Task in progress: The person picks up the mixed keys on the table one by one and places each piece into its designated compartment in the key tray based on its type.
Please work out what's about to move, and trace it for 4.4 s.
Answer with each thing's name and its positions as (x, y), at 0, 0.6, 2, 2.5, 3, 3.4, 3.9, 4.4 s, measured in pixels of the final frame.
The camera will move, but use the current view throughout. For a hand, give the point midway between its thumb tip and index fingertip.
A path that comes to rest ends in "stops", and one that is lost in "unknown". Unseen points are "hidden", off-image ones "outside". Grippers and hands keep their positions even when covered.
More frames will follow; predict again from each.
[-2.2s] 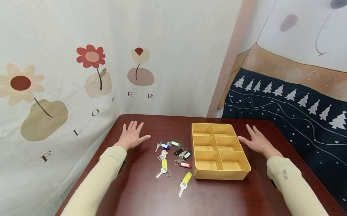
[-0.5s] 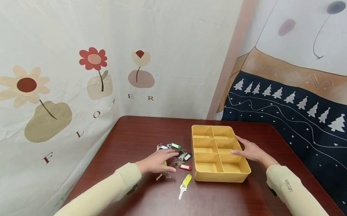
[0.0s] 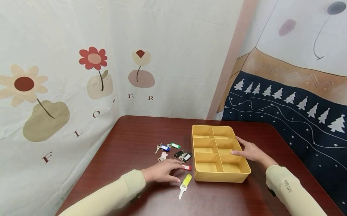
key with yellow tag: (185, 185) (185, 185) (180, 154) (183, 139) (191, 129) (197, 127) (199, 136) hidden
left hand: (178, 176) (178, 184) (176, 150) (179, 135) (187, 124) (194, 122) (197, 120) (190, 119)

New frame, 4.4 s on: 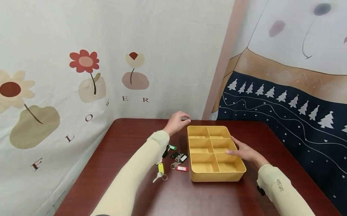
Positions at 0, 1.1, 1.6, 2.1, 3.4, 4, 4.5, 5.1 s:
key with yellow tag and ring: (160, 172) (160, 172) (160, 172) (161, 173) (162, 171) (163, 166) (167, 156) (175, 146)
left hand: (185, 120) (154, 148) (154, 166) (157, 173) (158, 174) (158, 161) (161, 151) (169, 140)

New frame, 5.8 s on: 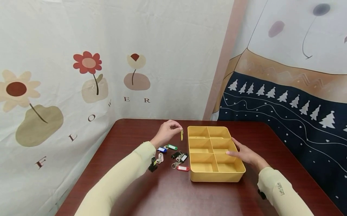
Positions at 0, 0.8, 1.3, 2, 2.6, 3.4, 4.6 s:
key with yellow tag and ring: (182, 135) (194, 125) (199, 127) (198, 137) stops
left hand: (177, 130) (190, 120) (195, 122) (192, 122) (183, 121) (165, 123) (151, 142)

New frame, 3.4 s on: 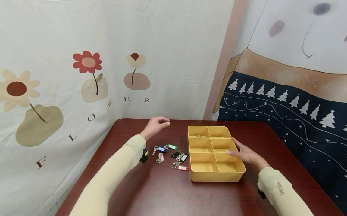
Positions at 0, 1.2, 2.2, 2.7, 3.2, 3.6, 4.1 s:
key with blue tag: (160, 149) (160, 149) (161, 149) (161, 149) (160, 146) (160, 140) (164, 136)
left hand: (165, 123) (151, 142) (153, 147) (153, 147) (154, 142) (154, 136) (158, 132)

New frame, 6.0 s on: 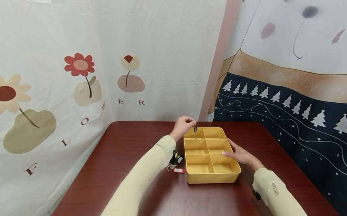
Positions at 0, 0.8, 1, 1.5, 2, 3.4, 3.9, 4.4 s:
key with blue tag: (195, 128) (209, 128) (211, 129) (212, 134) (213, 139) stops
left hand: (191, 123) (206, 123) (208, 124) (209, 125) (205, 126) (177, 127) (165, 131) (158, 138)

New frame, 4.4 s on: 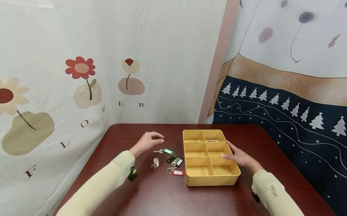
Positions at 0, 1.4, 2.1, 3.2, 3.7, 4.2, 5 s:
key with pale pink tag: (155, 163) (155, 163) (156, 163) (156, 161) (158, 159) (160, 154) (170, 146)
left hand: (158, 140) (148, 163) (150, 166) (150, 164) (151, 157) (153, 152) (164, 144)

